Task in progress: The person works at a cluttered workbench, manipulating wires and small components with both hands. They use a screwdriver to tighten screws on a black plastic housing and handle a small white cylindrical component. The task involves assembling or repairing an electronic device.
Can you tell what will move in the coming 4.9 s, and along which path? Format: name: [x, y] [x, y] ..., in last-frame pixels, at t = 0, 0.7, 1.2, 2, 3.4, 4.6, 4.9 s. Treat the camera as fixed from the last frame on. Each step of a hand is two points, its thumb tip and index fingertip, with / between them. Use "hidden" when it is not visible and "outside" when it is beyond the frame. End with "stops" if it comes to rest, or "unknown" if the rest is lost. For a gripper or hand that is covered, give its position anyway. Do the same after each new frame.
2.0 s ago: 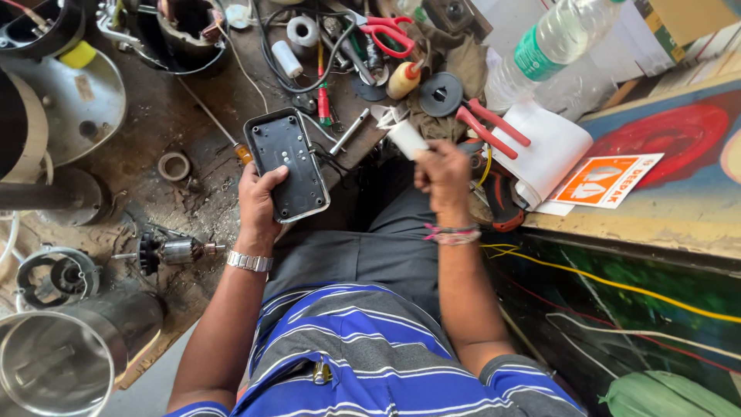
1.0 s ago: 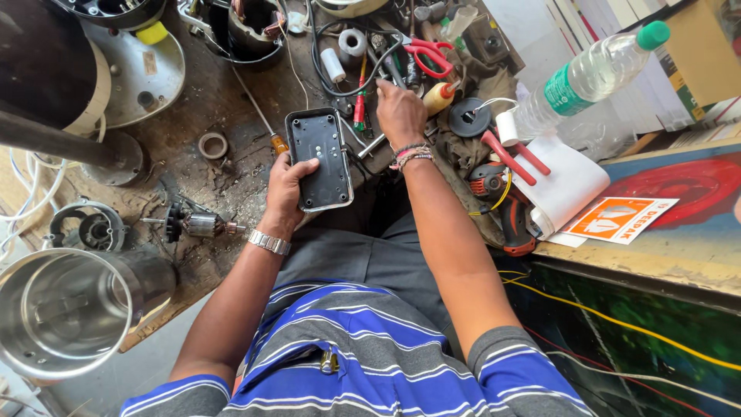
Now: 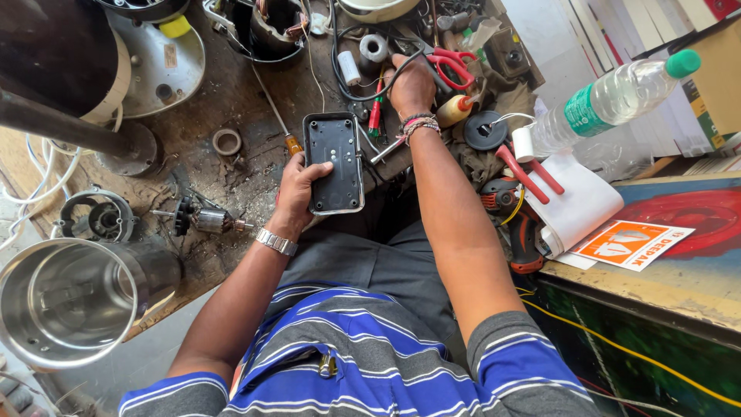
black plastic housing: [333, 162] [334, 163] [335, 162] [334, 162] [347, 159] stops
left hand: [328, 165]/[324, 152] [328, 164]/[325, 153] [328, 165]/[325, 152] [327, 164]/[323, 154] [350, 163]/[335, 142] [347, 164]/[335, 143] [344, 164]/[332, 145]
right hand: [387, 68]/[395, 69] [407, 74]/[403, 68] [388, 85]/[391, 83] [397, 127]/[399, 115] [333, 136]/[336, 131] [336, 135]/[341, 131] [328, 134]/[335, 134]

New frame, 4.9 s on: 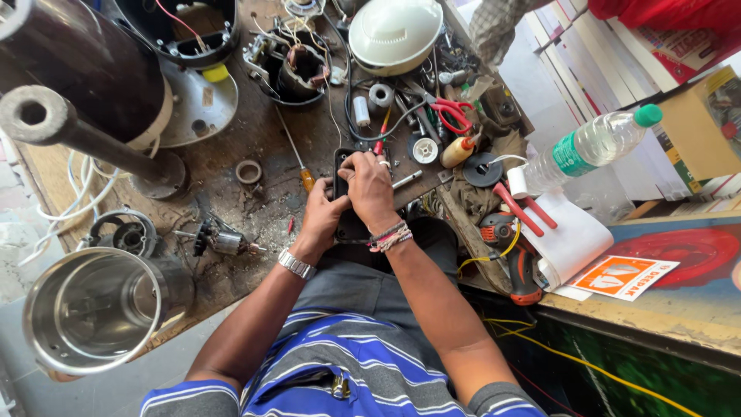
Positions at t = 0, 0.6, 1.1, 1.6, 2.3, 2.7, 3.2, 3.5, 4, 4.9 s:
black plastic housing: [353, 196] [350, 195] [350, 195] [352, 195] [350, 195] [350, 200] [345, 198] [345, 195] [345, 201] [367, 207]
left hand: [354, 197]/[343, 179] [349, 193]/[342, 179] [349, 194]/[342, 179] [351, 194]/[343, 179] [348, 192]/[341, 179] [346, 197]/[341, 183] [341, 199]/[336, 187] [337, 201]/[336, 186] [338, 212]/[337, 190] [349, 232]/[347, 213]
right hand: [342, 169]/[348, 168] [341, 175]/[337, 169] [337, 173]/[339, 165] [342, 174]/[340, 167] [336, 173]/[341, 168] [335, 174]/[340, 172] [418, 178]/[422, 175] [436, 191]/[437, 181] [389, 172]/[389, 162] [298, 207]/[307, 192]

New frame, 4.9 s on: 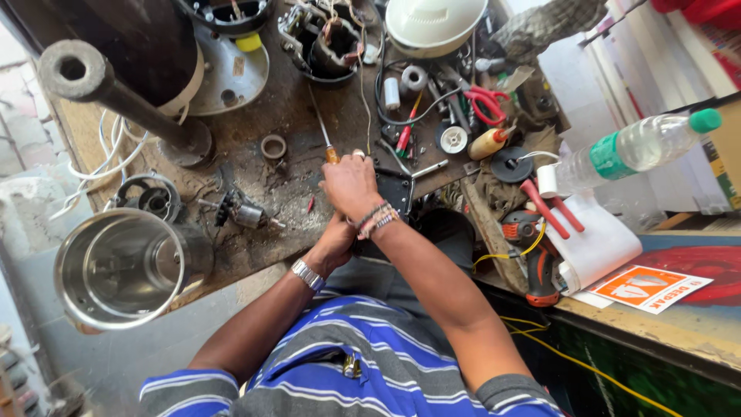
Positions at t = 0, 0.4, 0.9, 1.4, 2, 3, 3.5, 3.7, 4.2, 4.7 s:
black plastic housing: [388, 195] [368, 190] stops
orange-handled screwdriver: [332, 156] [382, 151] [624, 280] [528, 215] [425, 145] [380, 112] stops
left hand: [368, 218]/[367, 200] [361, 200]/[359, 175] [357, 191]/[359, 173] [357, 189]/[360, 174] [362, 184]/[343, 136] [364, 183]/[361, 152] [364, 180]/[357, 155] stops
right hand: [320, 189]/[329, 175] [375, 167]/[387, 148] [636, 297]/[658, 279] unknown

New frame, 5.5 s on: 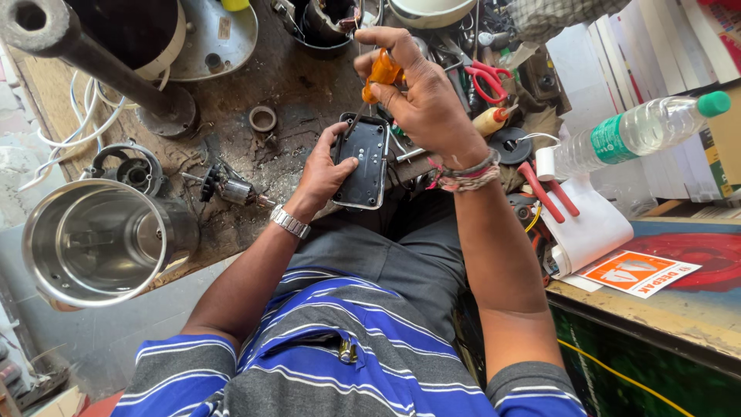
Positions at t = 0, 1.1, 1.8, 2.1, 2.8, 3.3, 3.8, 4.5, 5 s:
orange-handled screwdriver: [382, 73] [381, 104] [381, 113] stops
left hand: [357, 160]/[347, 125] [348, 175]/[334, 153] [345, 174]/[336, 158] [344, 171]/[336, 159] [327, 160]/[310, 140] [368, 122]/[374, 117] [368, 123]/[371, 124] [339, 179]/[337, 175] [337, 178]/[338, 173]
right hand: [369, 88]/[367, 37] [397, 125]/[393, 113] [463, 110]/[483, 91] [422, 136]/[423, 126] [413, 125]/[419, 122] [371, 120]/[375, 115] [373, 125]/[374, 121] [379, 184]/[379, 177] [376, 186]/[374, 177]

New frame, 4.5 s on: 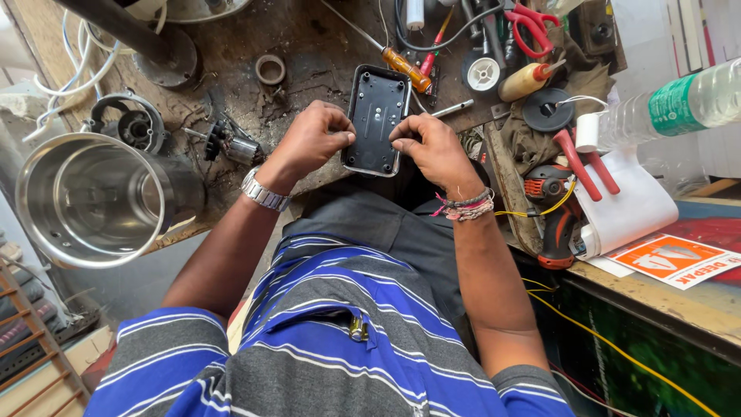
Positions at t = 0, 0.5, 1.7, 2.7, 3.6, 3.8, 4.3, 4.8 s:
left hand: [352, 139]/[350, 135] [350, 138]/[352, 132] [353, 138]/[354, 131] [358, 134]/[358, 127] [369, 135]/[365, 128] stops

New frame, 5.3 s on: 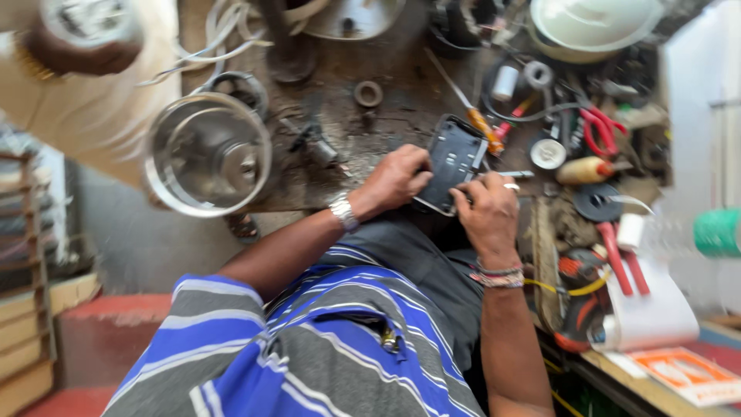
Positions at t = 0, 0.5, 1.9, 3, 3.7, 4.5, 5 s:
orange-handled screwdriver: [484, 130] [484, 130] [527, 116] [547, 131] [526, 141] [525, 130] [514, 131]
left hand: [428, 176]/[427, 169] [425, 182]/[425, 172] [424, 160]/[426, 142] [431, 178]/[443, 160] [429, 168]/[434, 159] [435, 170]/[438, 157] [434, 173]/[435, 158]
right hand: [453, 192]/[461, 189] [451, 197]/[462, 192] [523, 131]/[546, 114] [520, 130]/[577, 96] [500, 138]/[536, 112] [491, 132]/[540, 87] [492, 132]/[525, 91]

